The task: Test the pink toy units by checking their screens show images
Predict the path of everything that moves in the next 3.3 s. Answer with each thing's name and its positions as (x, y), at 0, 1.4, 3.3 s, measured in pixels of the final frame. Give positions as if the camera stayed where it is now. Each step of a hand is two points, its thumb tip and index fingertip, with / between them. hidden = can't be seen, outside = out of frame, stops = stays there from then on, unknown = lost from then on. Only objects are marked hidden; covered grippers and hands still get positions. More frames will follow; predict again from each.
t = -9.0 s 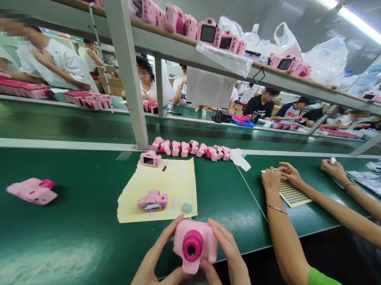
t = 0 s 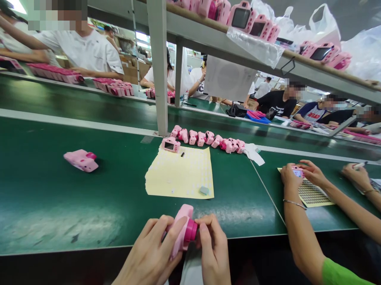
pink toy camera: (183, 230) (174, 229) (174, 240)
small grey-green block: (204, 190) (186, 217) (196, 192)
left hand: (173, 237)/(187, 217) (171, 239)/(175, 214) (163, 248)/(178, 231)
right hand: (201, 224)/(192, 234) (190, 226)/(185, 220) (187, 229)/(179, 228)

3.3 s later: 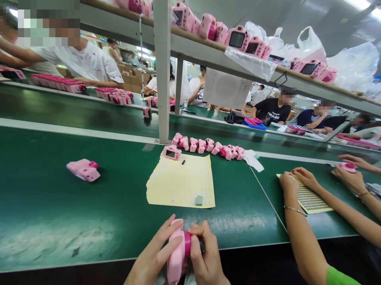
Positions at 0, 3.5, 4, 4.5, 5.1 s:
pink toy camera: (178, 250) (306, 183) stops
pink toy camera: (83, 169) hidden hidden hidden (200, 155)
left hand: (167, 259)/(184, 241) (220, 263)/(187, 206) unknown

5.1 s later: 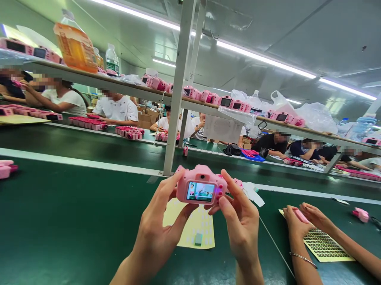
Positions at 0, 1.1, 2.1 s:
pink toy camera: (201, 188) (189, 200) (189, 206)
left hand: (190, 201)/(182, 173) (190, 202)/(188, 191) (188, 209)/(185, 198)
right hand: (217, 197)/(222, 173) (197, 194)/(197, 191) (195, 203)/(195, 199)

